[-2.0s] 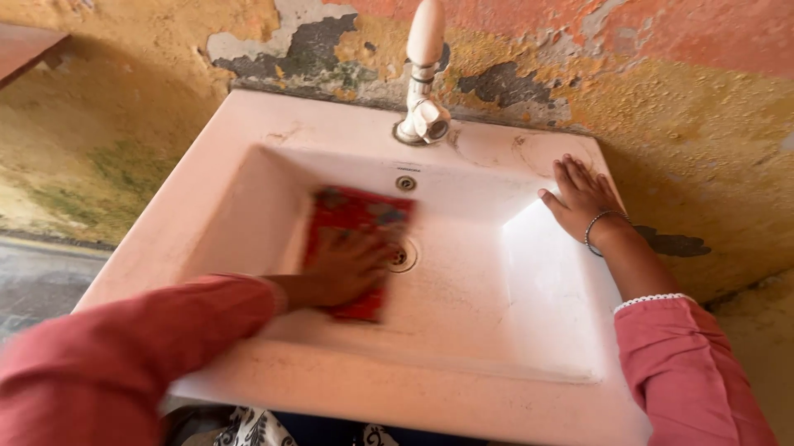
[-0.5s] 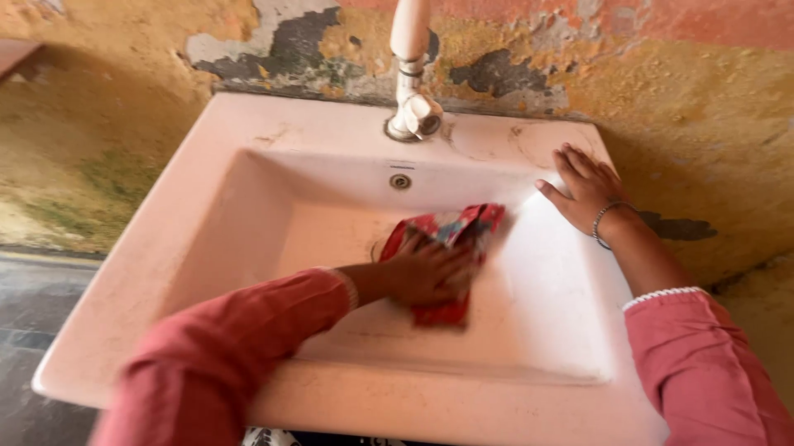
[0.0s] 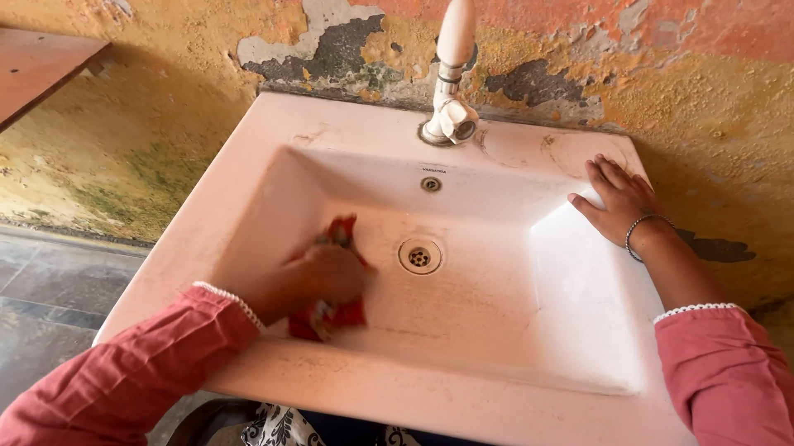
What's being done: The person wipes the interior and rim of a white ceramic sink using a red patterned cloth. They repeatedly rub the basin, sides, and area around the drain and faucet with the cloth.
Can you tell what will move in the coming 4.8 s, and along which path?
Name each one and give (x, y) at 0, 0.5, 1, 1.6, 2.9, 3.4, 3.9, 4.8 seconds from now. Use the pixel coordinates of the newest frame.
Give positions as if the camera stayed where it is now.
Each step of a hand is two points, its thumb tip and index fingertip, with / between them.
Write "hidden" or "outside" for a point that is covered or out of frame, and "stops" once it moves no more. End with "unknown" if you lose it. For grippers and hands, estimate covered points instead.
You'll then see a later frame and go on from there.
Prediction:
red patterned cloth: (328, 282) (439, 276) (498, 285) (514, 310) (458, 261) (512, 302) (490, 258) (374, 252)
left hand: (365, 286)/(372, 274) (385, 198)/(390, 186) (513, 321)/(529, 280) (519, 347)/(538, 301) (405, 223)/(419, 213) (515, 336)/(540, 304) (492, 281)/(499, 243) (381, 279)/(387, 246)

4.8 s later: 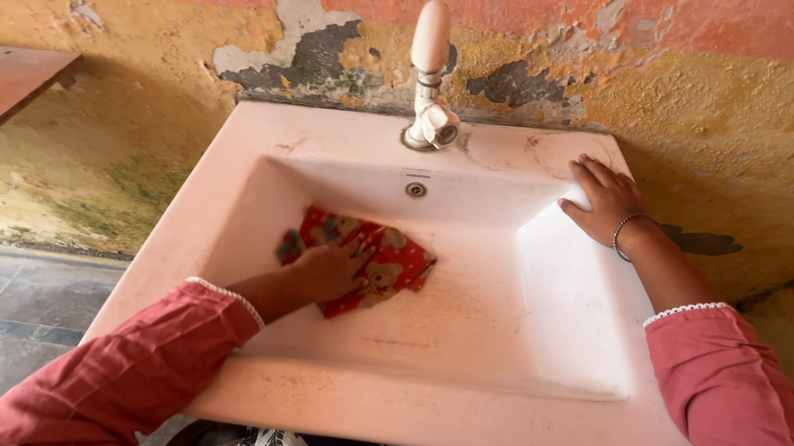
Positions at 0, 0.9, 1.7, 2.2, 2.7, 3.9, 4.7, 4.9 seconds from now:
red patterned cloth: (356, 259) (396, 266) (456, 277) (368, 251) (391, 336) (475, 306) (361, 317) (454, 312)
left hand: (365, 287)/(370, 252) (397, 241)/(399, 230) (485, 316)/(487, 281) (405, 268)/(384, 254) (430, 343)/(396, 348) (518, 328)/(521, 282) (384, 343)/(404, 319) (463, 365)/(498, 347)

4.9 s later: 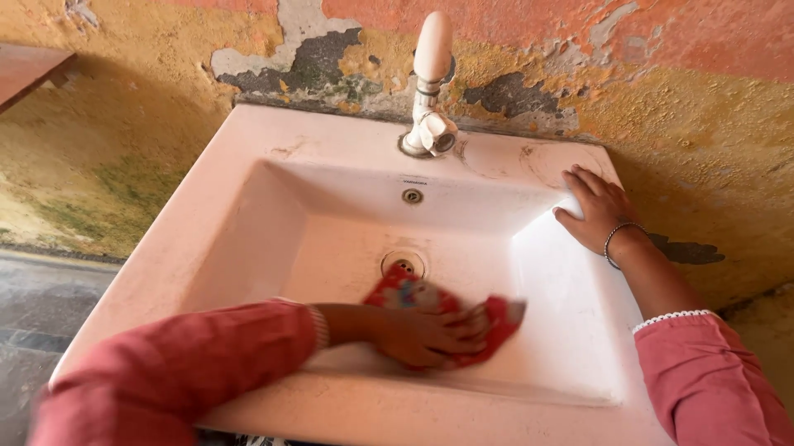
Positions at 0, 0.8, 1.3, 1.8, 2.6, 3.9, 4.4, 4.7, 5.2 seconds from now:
red patterned cloth: (444, 316) (423, 333) (295, 105) (291, 149) (250, 142) (358, 152) (201, 197) (134, 349) (231, 172)
left hand: (454, 368)/(487, 350) (438, 359)/(457, 361) (298, 65)/(308, 59) (301, 155)/(310, 137) (265, 145)/(263, 130) (385, 150)/(377, 128) (192, 223)/(210, 199) (116, 373)/(145, 325) (227, 186)/(242, 172)

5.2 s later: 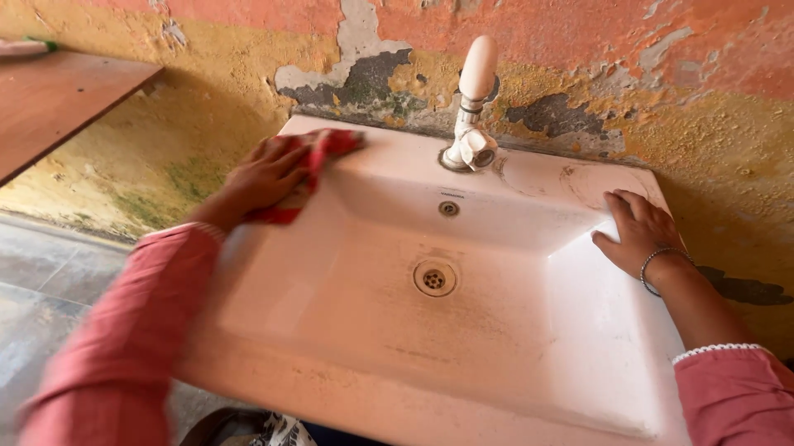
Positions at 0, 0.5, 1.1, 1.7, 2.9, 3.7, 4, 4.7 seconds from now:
red patterned cloth: (298, 173) (372, 159) (398, 172) (383, 156) (335, 145) (222, 329) (245, 237) (395, 165)
left hand: (293, 186)/(307, 174) (383, 170)/(385, 161) (426, 158)/(402, 136) (398, 147)/(376, 129) (367, 134)/(351, 116) (212, 341)/(212, 286) (248, 242)/(252, 222) (426, 166)/(423, 145)

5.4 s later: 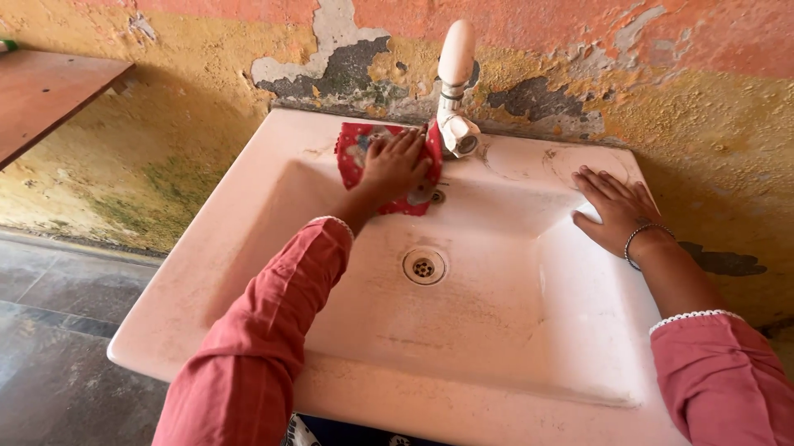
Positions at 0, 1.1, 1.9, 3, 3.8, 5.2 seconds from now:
red patterned cloth: (388, 166) (279, 132) (201, 301) (287, 147) (372, 160) (467, 168)
left hand: (418, 170)/(426, 141) (287, 132)/(285, 114) (204, 303)/(224, 280) (318, 126)/(300, 110) (299, 207)/(299, 156) (294, 213)/(302, 182)
right hand: (573, 216)/(578, 172) (572, 212)/(580, 168) (571, 216)/(578, 172) (577, 219)/(579, 174) (440, 201)/(421, 171) (454, 165)/(457, 151)

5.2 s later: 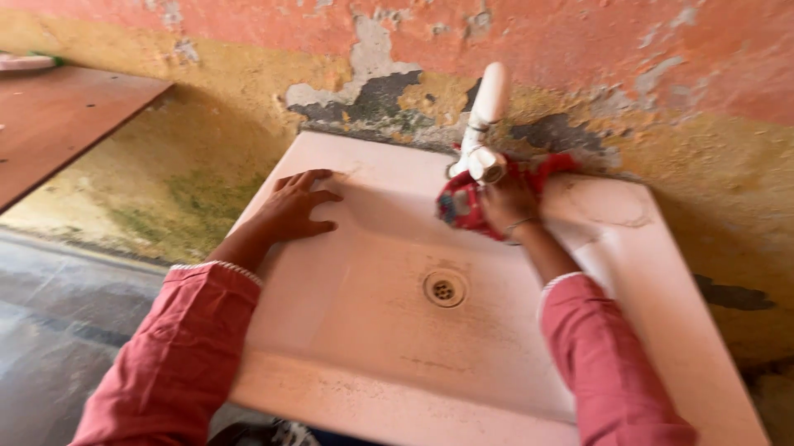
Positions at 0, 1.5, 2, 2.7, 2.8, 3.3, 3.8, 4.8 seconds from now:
red patterned cloth: (499, 196) (507, 200) (619, 214) (664, 345) (649, 299) (513, 196) (633, 211) (456, 231)
right hand: (483, 191)/(486, 178) (493, 196)/(503, 174) (617, 217)/(629, 195) (673, 374)/(670, 330) (657, 308)/(676, 274) (479, 191)/(487, 174) (628, 212)/(646, 195) (474, 253)/(458, 244)

